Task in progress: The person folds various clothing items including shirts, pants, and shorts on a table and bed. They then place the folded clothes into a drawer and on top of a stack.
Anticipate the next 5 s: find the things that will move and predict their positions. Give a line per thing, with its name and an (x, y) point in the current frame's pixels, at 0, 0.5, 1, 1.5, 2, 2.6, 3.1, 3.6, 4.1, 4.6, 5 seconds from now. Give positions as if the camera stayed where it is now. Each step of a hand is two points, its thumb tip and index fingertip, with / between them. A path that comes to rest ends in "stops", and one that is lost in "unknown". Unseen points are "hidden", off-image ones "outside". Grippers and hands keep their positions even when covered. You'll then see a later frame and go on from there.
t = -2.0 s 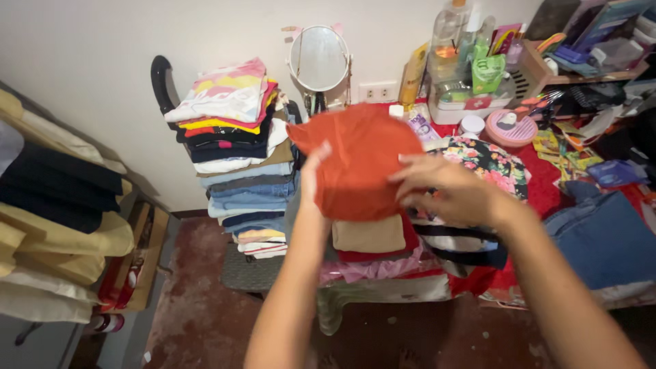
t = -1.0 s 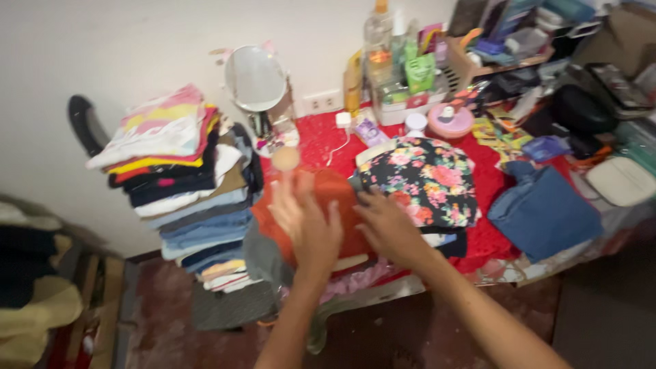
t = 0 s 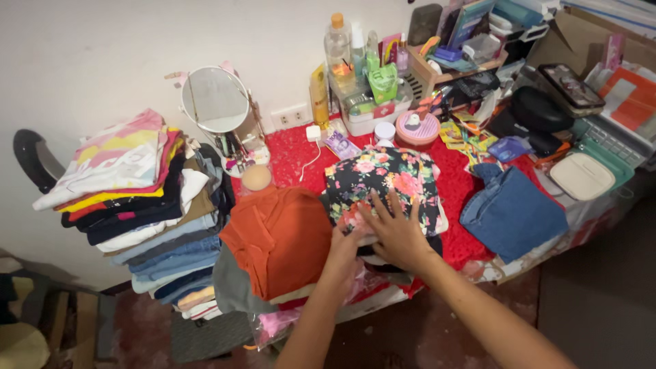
folded floral garment with cream layer: (382, 190) (376, 164) (374, 171) (329, 186) (307, 207) (282, 234) (259, 290) (276, 284) (271, 274) (330, 340) (330, 340)
black top with embroidered flowers: hidden (405, 227) (405, 227) (405, 227) (411, 198) (371, 106) (262, 227) (281, 223) (269, 219) (275, 217) (275, 217)
light gray shorts: (390, 256) (390, 256) (390, 256) (390, 256) (390, 256) (390, 256) (390, 256) (390, 207) (387, 185) (412, 166) (543, 234)
left hand: (361, 230)/(355, 220) (355, 218)/(365, 213) (344, 176)/(357, 170) (298, 182)/(310, 175) (278, 195)/(290, 186) (263, 220)/(274, 212) (270, 231)/(282, 223) (281, 233)/(292, 226) (230, 228)/(239, 222) (336, 168)/(334, 150) (556, 140)/(573, 118)
right hand: (376, 245)/(360, 203) (393, 162)/(388, 142) (402, 204)/(389, 168) (374, 246)/(363, 213) (376, 218)/(374, 196) (380, 60)/(365, 56) (299, 292)/(276, 241) (379, 227)/(396, 214) (404, 167)/(405, 165) (450, 119)/(436, 107) outside/(650, 157)

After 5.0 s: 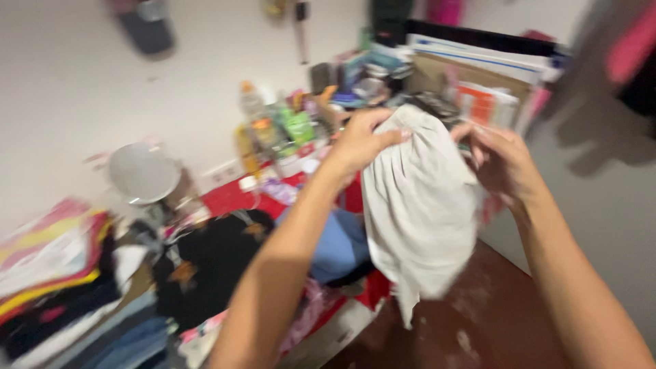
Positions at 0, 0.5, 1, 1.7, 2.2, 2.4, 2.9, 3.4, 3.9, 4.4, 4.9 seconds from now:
light gray shorts: (420, 205) (513, 241) (639, 342) outside outside outside outside (615, 282) (487, 269) (380, 142) (361, 218)
left hand: (408, 140)/(414, 124) (508, 120)/(528, 114) (501, 169)/(533, 119) outside outside outside (637, 279)/(652, 250) (569, 181)/(543, 129) (462, 192)/(431, 173) (338, 114)/(331, 92) (342, 264)/(337, 242)
right hand: (471, 143)/(461, 138) (597, 214)/(606, 193) outside outside outside outside outside outside (558, 178)/(541, 153) (422, 114)/(409, 94) (412, 221)/(401, 212)

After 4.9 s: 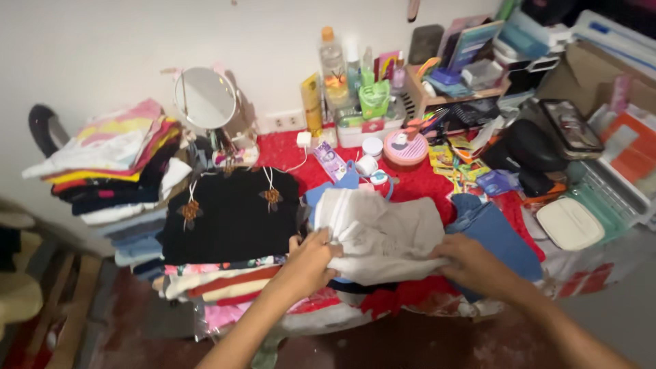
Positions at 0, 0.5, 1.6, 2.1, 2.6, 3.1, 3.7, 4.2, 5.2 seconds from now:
folded floral garment with cream layer: (226, 266) (226, 266) (226, 266) (226, 266) (226, 266) (226, 266) (226, 266) (166, 244) (202, 164)
black top with embroidered flowers: (231, 217) (231, 217) (231, 217) (231, 217) (231, 217) (231, 217) (231, 217) (233, 198) (240, 154)
light gray shorts: (381, 236) (384, 206) (263, 128) (240, 207) (242, 199) (242, 199) (242, 199) (243, 199) (193, 88)
left hand: (335, 276)/(342, 249) (363, 209)/(349, 187) (223, 163)/(233, 151) (188, 263)/(204, 264) (215, 315)/(218, 306) (197, 276)/(200, 270) (202, 259)/(208, 256) (222, 210)/(195, 238) (104, 98)/(112, 94)
right hand: (443, 267)/(435, 250) (388, 235)/(383, 204) (335, 155)/(315, 152) (296, 216)/(326, 189) (215, 272)/(186, 225) (226, 256)/(203, 215) (231, 257)/(211, 214) (248, 256)/(223, 218) (193, 168)/(172, 164)

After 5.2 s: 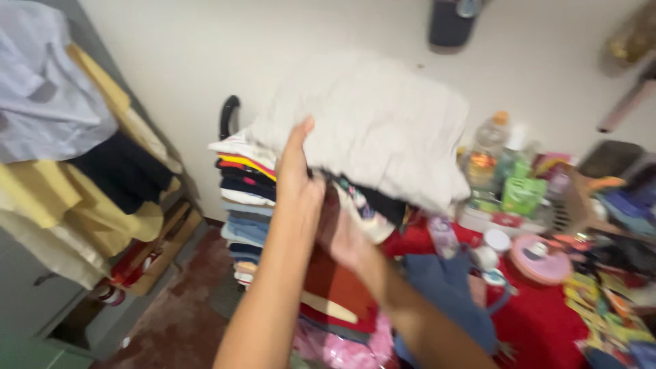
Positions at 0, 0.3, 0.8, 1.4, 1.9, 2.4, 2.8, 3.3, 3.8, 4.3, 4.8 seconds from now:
rust-orange folded top: (338, 282) (338, 282) (338, 282) (338, 282) (338, 282) (338, 282) (338, 282) (340, 251) (328, 221) outside (242, 49)
cream folded top: (329, 306) (329, 306) (329, 306) (329, 306) (329, 306) (329, 306) (329, 306) (323, 274) (338, 231) outside (262, 41)
red folded top: (333, 321) (333, 321) (333, 321) (333, 321) (333, 321) (333, 321) (333, 321) (343, 300) (350, 259) (308, 32) (273, 86)
folded floral garment with cream layer: (361, 205) (289, 87) (270, 165) (260, 166) (256, 166) (232, 151) stops
black top with embroidered flowers: (384, 203) (304, 79) (269, 156) (260, 158) (243, 155) (256, 151) (256, 151) (256, 151) (256, 151) hidden hidden
light gray shorts: (364, 128) (282, 22) (266, 130) (262, 134) (251, 131) (257, 130) stops
dark gray folded garment: (333, 330) (333, 330) (333, 330) (333, 330) (333, 330) (333, 330) (333, 330) (333, 330) (312, 288) (253, 73) (230, 116)
left hand: (310, 122)/(310, 118) (215, 19)/(229, 19) (229, 132)/(228, 133) (225, 128)/(219, 131) (218, 136)/(213, 135) (239, 161)/(223, 163) (275, 290)/(276, 290) (305, 283)/(322, 287) (335, 261)/(331, 261) (253, 41)/(262, 44) (246, 126)/(253, 133)
right hand: (336, 196)/(320, 186) (301, 64)/(270, 60) (308, 139)/(292, 137) (294, 142)/(295, 145) (234, 128)/(245, 116) (284, 177)/(279, 157) (325, 314)/(320, 268) (338, 290)/(337, 265) (351, 252)/(356, 230) (317, 13)/outside (279, 50)/(288, 37)

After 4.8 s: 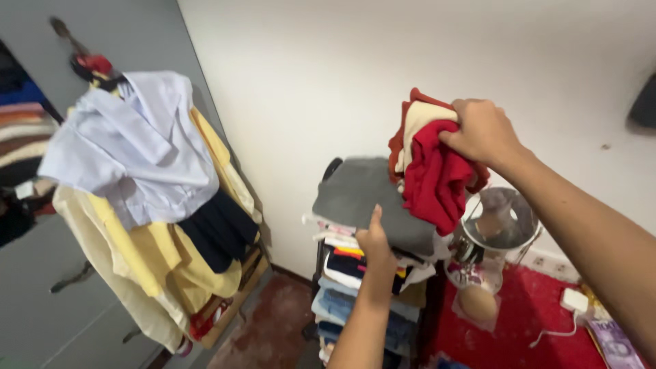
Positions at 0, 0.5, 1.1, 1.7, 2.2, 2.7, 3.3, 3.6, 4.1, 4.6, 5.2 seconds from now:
rust-orange folded top: (402, 133) (386, 151) (415, 188) (417, 208) outside hidden hidden hidden outside outside outside
cream folded top: (422, 123) (386, 178) (410, 229) (426, 279) outside hidden hidden hidden hidden hidden hidden
red folded top: (439, 179) (396, 198) (423, 243) (433, 292) outside hidden hidden outside outside outside hidden
dark gray folded garment: (369, 203) (351, 197) (351, 197) (351, 197) (351, 197) hidden hidden hidden hidden hidden hidden
round white-framed mirror: (501, 218) (500, 218) (497, 218) (518, 238) hidden hidden hidden hidden hidden hidden hidden
left hand: (375, 207)/(375, 211) (376, 153)/(404, 160) (387, 173)/(411, 172) (380, 209)/(409, 191) outside unknown
right hand: (443, 135)/(455, 119) (417, 177)/(414, 163) (519, 227)/(529, 193) (511, 196)/(528, 179) outside unknown

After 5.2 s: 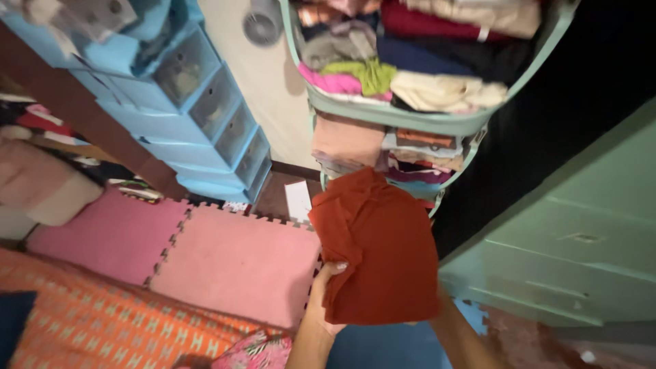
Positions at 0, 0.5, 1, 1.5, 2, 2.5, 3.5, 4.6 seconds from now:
rust-orange folded top: (376, 251) (363, 263) (366, 260) (364, 266) (380, 258) (361, 230) (354, 117) hidden
cream folded top: hidden (386, 227) (398, 241) (399, 243) (416, 235) (399, 198) (357, 132) hidden
left hand: (343, 267)/(354, 247) (332, 254)/(345, 243) (338, 222)/(341, 220) (362, 198)/(352, 180) (350, 199)/(347, 183) (306, 195)/(338, 184) (307, 116)/(339, 110) (544, 298)/(540, 274)
right hand: (401, 248)/(381, 257) (383, 234)/(369, 233) (379, 250)/(372, 246) (381, 257)/(382, 243) (398, 247)/(389, 245) (378, 215)/(369, 215) (379, 61)/(371, 55) (585, 300)/(579, 290)

